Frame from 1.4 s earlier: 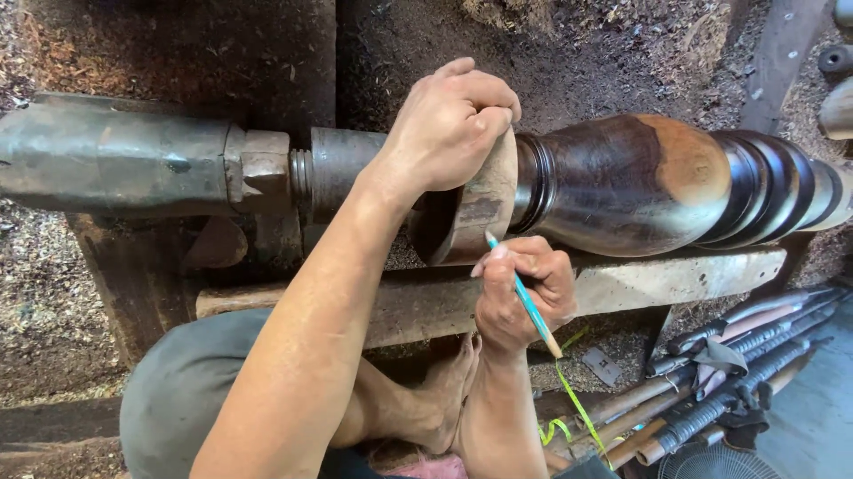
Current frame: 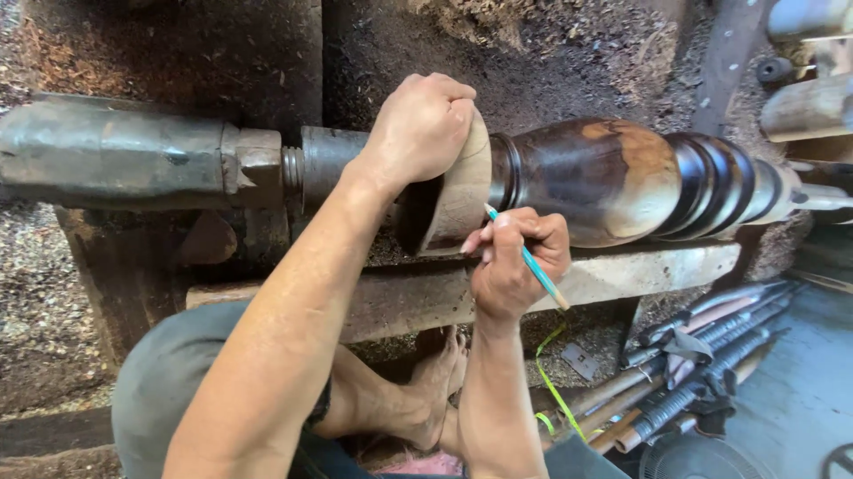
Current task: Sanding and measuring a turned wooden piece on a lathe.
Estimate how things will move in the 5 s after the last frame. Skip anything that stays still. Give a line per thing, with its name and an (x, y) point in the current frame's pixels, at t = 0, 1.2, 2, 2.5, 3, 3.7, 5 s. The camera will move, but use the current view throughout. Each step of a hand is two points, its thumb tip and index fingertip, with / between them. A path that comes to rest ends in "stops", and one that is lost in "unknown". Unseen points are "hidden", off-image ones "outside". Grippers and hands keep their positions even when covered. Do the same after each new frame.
dark turned wooden vase-shaped piece: (593, 182) (597, 182) (608, 183) (600, 180) (604, 169) (606, 178) (601, 180)
turquoise pencil: (528, 258) (539, 263) (534, 210) (547, 223) (536, 232) (526, 235) (527, 236)
left hand: (459, 103)/(470, 101) (454, 106)/(460, 118) (468, 89)/(469, 104) (452, 95)/(454, 122) (456, 77)/(460, 72) (472, 88)/(465, 113) (470, 91)/(453, 91)
right hand: (506, 217)/(517, 232) (521, 221)/(530, 230) (503, 171)/(509, 188) (517, 184)/(528, 204) (511, 195)/(521, 209) (494, 199)/(508, 216) (499, 201)/(507, 217)

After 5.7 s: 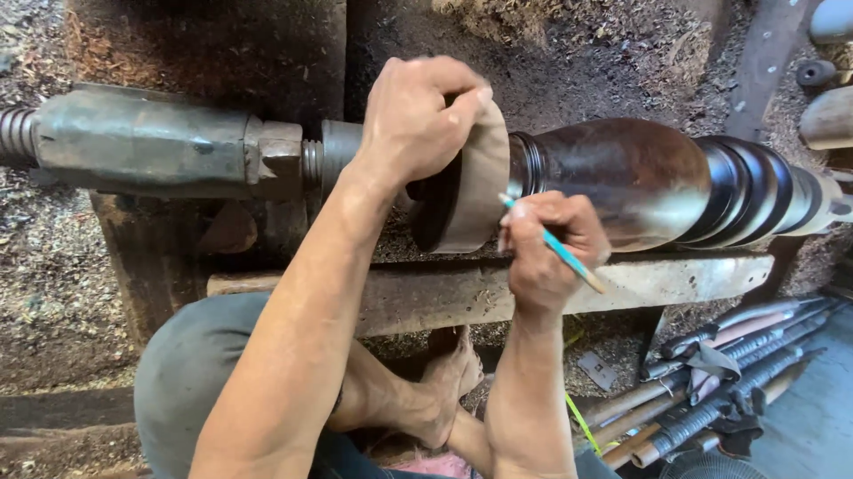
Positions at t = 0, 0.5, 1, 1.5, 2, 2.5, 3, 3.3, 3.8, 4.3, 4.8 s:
dark turned wooden vase-shaped piece: (620, 184) (622, 184) (610, 180) (624, 184) (620, 183) (620, 185) (623, 185) (645, 169) stops
turquoise pencil: (552, 243) (527, 265) (559, 265) (535, 268) (525, 273) (540, 246) (533, 264) (557, 273) (818, 324) outside (525, 421)
left hand: (477, 99)/(474, 99) (489, 87)/(475, 94) (473, 93)/(467, 104) (480, 65)/(474, 77) (485, 77)/(469, 96) (477, 103)/(476, 106) (475, 71)/(475, 88) (468, 59)/(472, 62) (259, 173)/(233, 181) (400, 236)/(382, 204) (584, 449)/(574, 413)
right hand: (524, 204)/(533, 220) (501, 224)/(512, 238) (538, 223)/(553, 234) (507, 226)/(522, 244) (500, 232)/(511, 252) (511, 204)/(521, 222) (508, 225)/(518, 241) (535, 237)/(546, 245) (792, 299)/(828, 280) outside (530, 421)/(522, 421)

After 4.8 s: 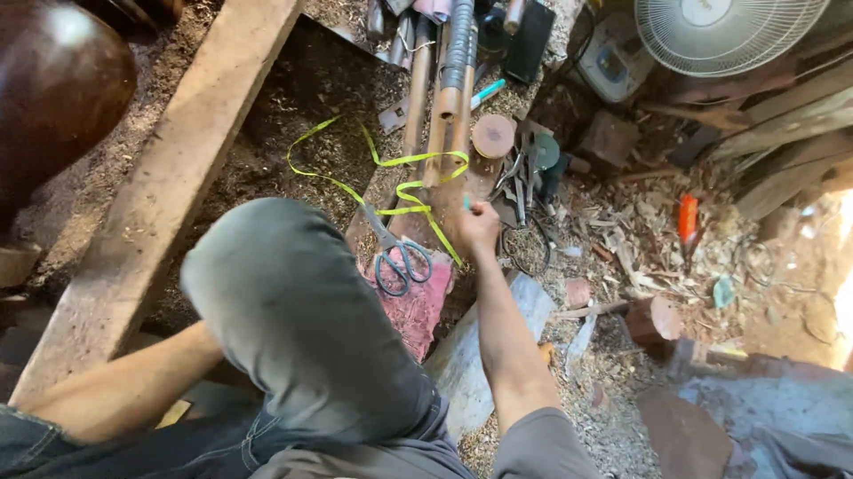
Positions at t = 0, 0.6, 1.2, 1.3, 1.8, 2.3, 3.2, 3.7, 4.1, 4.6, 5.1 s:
turquoise pencil: (467, 204) (437, 202) hidden hidden hidden hidden hidden hidden hidden hidden hidden
large blue-handled scissors: (392, 249) (408, 237) (448, 237) (465, 255) (269, 309) (239, 320) (236, 330) (236, 334) (238, 329) (228, 330) (251, 332)
half-round piece of brown sandpaper: hidden outside outside outside (162, 406) (180, 411) (171, 404) (167, 412) (161, 411) (157, 417) (196, 399)
left hand: (232, 255)/(230, 243) outside/(77, 468) outside/(71, 476) (85, 477)/(58, 467) (186, 425)/(165, 416) (133, 419)/(197, 387) (143, 413)/(160, 413) (146, 423)/(158, 419) (138, 432)/(128, 421) (137, 466)/(107, 446) (184, 425)/(187, 401)
right hand: (463, 200)/(467, 206) (409, 262)/(393, 234) (438, 275)/(446, 236) (448, 290)/(440, 245) (214, 397)/(208, 337) (206, 397)/(192, 347) (195, 405)/(189, 358) (193, 411)/(184, 361) (193, 390)/(193, 348) (184, 410)/(175, 349) (217, 390)/(197, 347)

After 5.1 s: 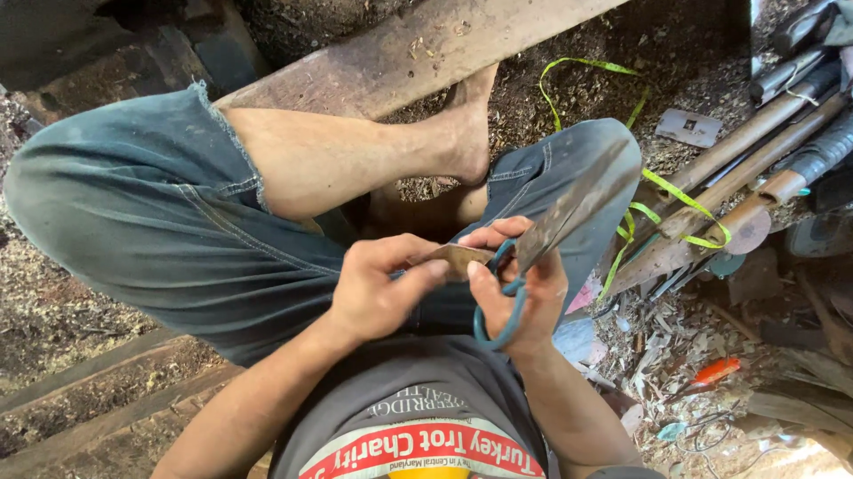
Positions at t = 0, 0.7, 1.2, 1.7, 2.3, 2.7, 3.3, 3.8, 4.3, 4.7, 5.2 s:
large blue-handled scissors: (536, 247) (547, 241) (525, 246) (486, 293) (473, 295) (472, 296) (471, 310) (474, 332) stops
half-round piece of brown sandpaper: (453, 259) (449, 248) (434, 271) (438, 286) (431, 294) (431, 296) (426, 310) (428, 329) stops
left hand: (442, 277)/(443, 252) (434, 264)/(449, 256) (435, 267)/(444, 258) (431, 276)/(433, 264) (432, 278)/(427, 279) (432, 284)/(429, 283) (427, 298)/(431, 293) (429, 320)/(436, 315) (427, 340)/(435, 328) (425, 331)/(433, 323) (438, 334)/(440, 331)
right hand: (477, 269)/(506, 225) (482, 273)/(509, 228) (470, 279)/(489, 233) (476, 366)/(464, 247) (483, 381)/(456, 262) (478, 384)/(464, 263) (471, 380)/(470, 279) (455, 406)/(456, 279) (461, 415)/(465, 294) (464, 411)/(464, 286) (470, 427)/(457, 294)

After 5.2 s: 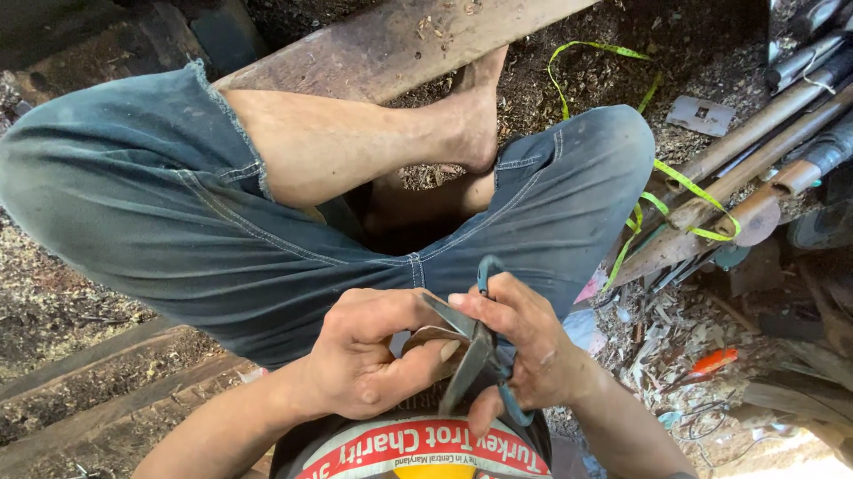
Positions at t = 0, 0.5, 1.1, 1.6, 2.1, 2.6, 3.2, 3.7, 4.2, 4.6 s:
large blue-handled scissors: (480, 342) (479, 347) (484, 336) (483, 338) (477, 337) (476, 331) (474, 338) (472, 338) (544, 281) (599, 254)
half-round piece of brown sandpaper: (433, 341) (432, 335) (439, 338) (433, 330) (443, 345) (454, 345) (451, 370) (464, 384) (457, 311) (478, 293)
left hand: (443, 341)/(446, 338) (441, 345)/(440, 345) (451, 345)/(463, 321) (434, 339)/(447, 326) (434, 335)/(447, 323) (442, 341)/(451, 329) (436, 348)/(450, 342) (459, 361)/(453, 369) (438, 299)/(452, 297) (445, 337)/(475, 325)
right hand: (473, 434)/(463, 298) (473, 425)/(467, 302) (465, 411)/(469, 285) (465, 396)/(472, 291) (459, 404)/(464, 288) (467, 353)/(465, 280) (466, 354)/(469, 291) (458, 351)/(466, 288) (487, 333)/(501, 260) (522, 302)/(550, 219)

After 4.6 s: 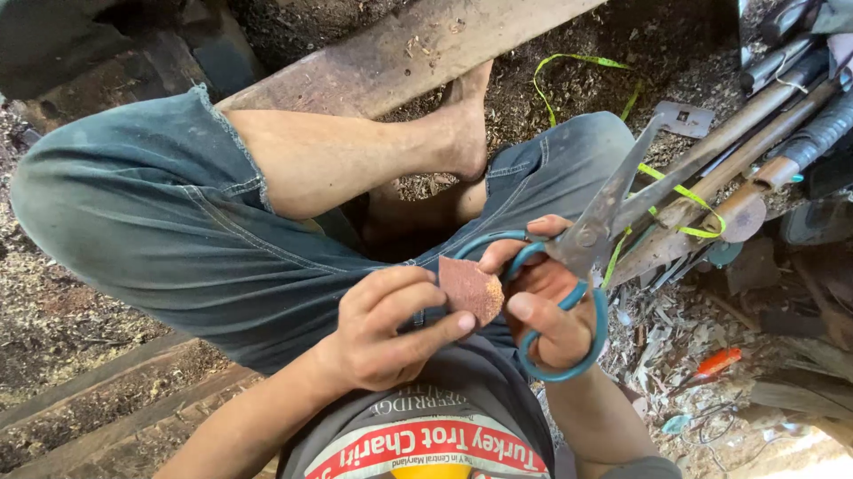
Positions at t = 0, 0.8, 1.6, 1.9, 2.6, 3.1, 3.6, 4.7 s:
large blue-handled scissors: (581, 247) (537, 273) (467, 314) (465, 311) (466, 321) (466, 333) (472, 323) (476, 320)
half-round piece of brown sandpaper: (471, 290) (412, 285) (402, 281) (399, 280) (401, 296) (402, 317) (403, 300) (424, 309)
left hand: (442, 335)/(468, 319) (428, 307)/(437, 298) (423, 292)/(422, 274) (421, 292)/(418, 271) (424, 303)/(417, 285) (426, 318)/(422, 303) (427, 313)/(419, 298) (444, 316)/(445, 307)
right hand: (513, 296)/(535, 217) (518, 354)/(513, 233) (494, 415)/(450, 285) (490, 412)/(456, 281) (474, 401)/(454, 291) (459, 408)/(452, 289) (500, 417)/(451, 289) (474, 405)/(467, 286)

